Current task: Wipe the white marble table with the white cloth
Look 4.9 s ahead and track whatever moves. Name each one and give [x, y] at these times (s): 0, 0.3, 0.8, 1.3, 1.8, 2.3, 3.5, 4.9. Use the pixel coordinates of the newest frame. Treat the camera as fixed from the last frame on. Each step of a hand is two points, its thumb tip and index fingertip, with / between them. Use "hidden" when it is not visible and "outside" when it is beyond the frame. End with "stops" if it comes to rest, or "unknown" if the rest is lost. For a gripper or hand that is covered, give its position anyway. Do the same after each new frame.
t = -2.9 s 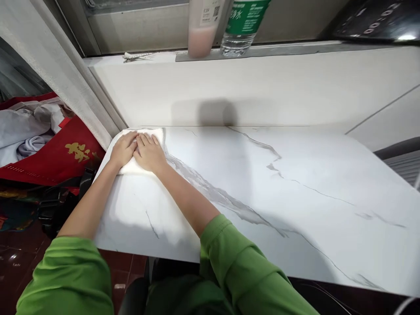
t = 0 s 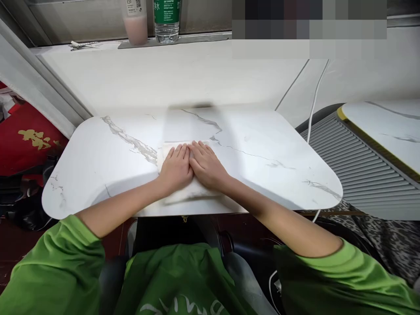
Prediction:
white folded cloth: [188, 171] [195, 134] [199, 127] [239, 168] [255, 149] [252, 123] [237, 142] [199, 179]
left hand: [190, 161]/[191, 147] [195, 123]/[196, 116] [200, 116]/[199, 109] [254, 157]/[244, 142] [271, 136]/[262, 124] [262, 111]/[256, 105] [244, 134]/[242, 124] [205, 167]/[203, 156]
right hand: [190, 157]/[185, 145] [197, 119]/[189, 116] [202, 110]/[194, 111] [253, 150]/[240, 140] [267, 129]/[254, 126] [262, 105]/[249, 106] [245, 125]/[236, 124] [204, 170]/[197, 153]

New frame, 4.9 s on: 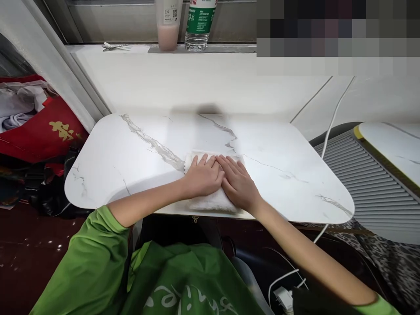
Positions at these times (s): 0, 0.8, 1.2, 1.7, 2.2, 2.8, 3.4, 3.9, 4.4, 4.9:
white folded cloth: [214, 182] [191, 128] [184, 163] [162, 176] [155, 130] [135, 167] [106, 166] [128, 127] [141, 158] [157, 172]
left hand: [222, 172]/[219, 160] [189, 119]/[193, 115] [184, 154]/[188, 147] [164, 165]/[165, 154] [154, 121]/[157, 118] [134, 160]/[137, 149] [107, 156]/[111, 144] [127, 121]/[131, 115] [143, 148]/[142, 138] [161, 167]/[162, 152]
right hand: [221, 174]/[214, 157] [194, 122]/[192, 114] [187, 158]/[189, 145] [162, 167]/[161, 152] [153, 120]/[155, 115] [134, 159]/[135, 148] [107, 155]/[108, 145] [127, 120]/[128, 115] [143, 154]/[141, 141] [164, 167]/[161, 152]

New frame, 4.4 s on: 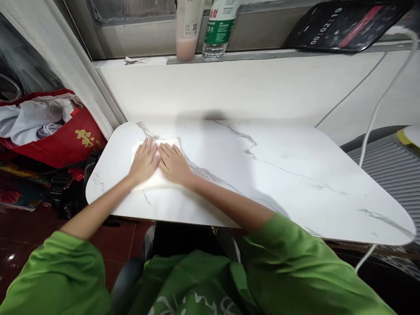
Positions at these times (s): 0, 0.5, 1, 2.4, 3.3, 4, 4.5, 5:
white folded cloth: [158, 164] [174, 179] [207, 134] [244, 133] [298, 201] [270, 140] [281, 150] [349, 199]
left hand: [160, 154]/[158, 144] [180, 173]/[180, 158] [208, 125]/[208, 116] [249, 126]/[248, 117] [313, 198]/[303, 173] [281, 133]/[278, 123] [295, 142]/[288, 130] [371, 192]/[353, 168]
right hand: [160, 160]/[158, 147] [182, 173]/[178, 158] [212, 125]/[204, 119] [254, 126]/[242, 119] [315, 196]/[295, 173] [284, 133]/[271, 124] [298, 142]/[282, 131] [372, 190]/[346, 174]

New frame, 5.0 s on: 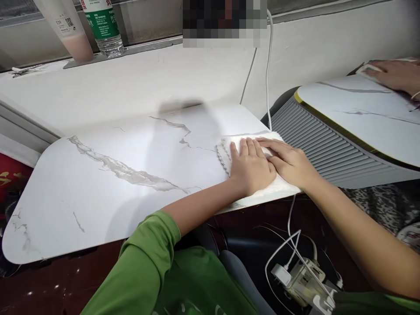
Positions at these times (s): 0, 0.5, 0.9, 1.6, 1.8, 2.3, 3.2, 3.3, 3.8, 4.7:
white folded cloth: [257, 169] [233, 130] [227, 115] [247, 164] [245, 172] [206, 137] [189, 148] [190, 156] [175, 190] [153, 133]
left hand: [266, 160]/[254, 142] [239, 122]/[234, 112] [231, 107]/[228, 100] [254, 160]/[247, 142] [252, 168]/[245, 148] [210, 131]/[210, 121] [192, 142]/[190, 130] [191, 150]/[190, 136] [172, 181]/[172, 164] [150, 129]/[153, 120]
right hand: [268, 158]/[251, 148] [241, 121]/[230, 116] [233, 105]/[225, 101] [256, 159]/[243, 145] [254, 165]/[241, 152] [214, 129]/[206, 123] [196, 140]/[187, 134] [195, 147]/[187, 139] [174, 183]/[169, 165] [155, 129]/[152, 120]

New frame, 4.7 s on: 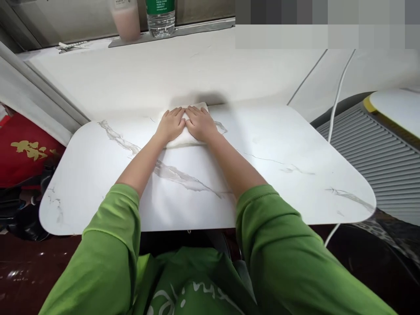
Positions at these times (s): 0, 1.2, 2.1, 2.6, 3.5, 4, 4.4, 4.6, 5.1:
white folded cloth: [184, 125] [147, 136] [124, 197] [108, 155] [91, 174] [71, 204] [94, 153] [104, 141] [97, 169]
left hand: [183, 120]/[186, 111] [143, 129]/[147, 120] [114, 190]/[123, 173] [100, 149]/[109, 139] [84, 167]/[91, 154] [62, 195]/[68, 180] [88, 146]/[93, 138] [96, 133]/[102, 125] [92, 163]/[96, 152]
right hand: [189, 121]/[185, 111] [147, 129]/[145, 121] [120, 190]/[122, 170] [104, 151]/[109, 138] [84, 172]/[90, 154] [63, 202]/[64, 181] [90, 150]/[90, 138] [96, 136]/[99, 126] [95, 168]/[95, 153]

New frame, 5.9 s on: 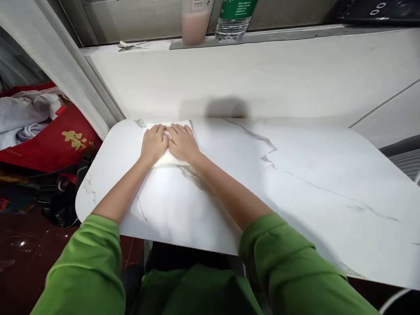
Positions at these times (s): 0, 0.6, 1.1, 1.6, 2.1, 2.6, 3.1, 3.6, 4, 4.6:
white folded cloth: [169, 144] [214, 145] [242, 196] [261, 219] [266, 143] [280, 149] [395, 234] [357, 158] [336, 137] [327, 193]
left hand: [164, 135]/[169, 129] [212, 134]/[211, 127] [248, 188]/[239, 167] [269, 214]/[260, 185] [277, 135]/[273, 121] [294, 142]/[286, 127] outside/[395, 194] [375, 153]/[357, 132] [356, 129]/[340, 114] [363, 194]/[339, 164]
right hand: [170, 138]/[166, 129] [218, 137]/[211, 129] [248, 193]/[240, 171] [272, 210]/[253, 187] [276, 130]/[265, 122] [291, 138]/[280, 127] [413, 222]/[380, 190] [363, 147]/[342, 132] [347, 125]/[331, 115] [348, 182]/[326, 161]

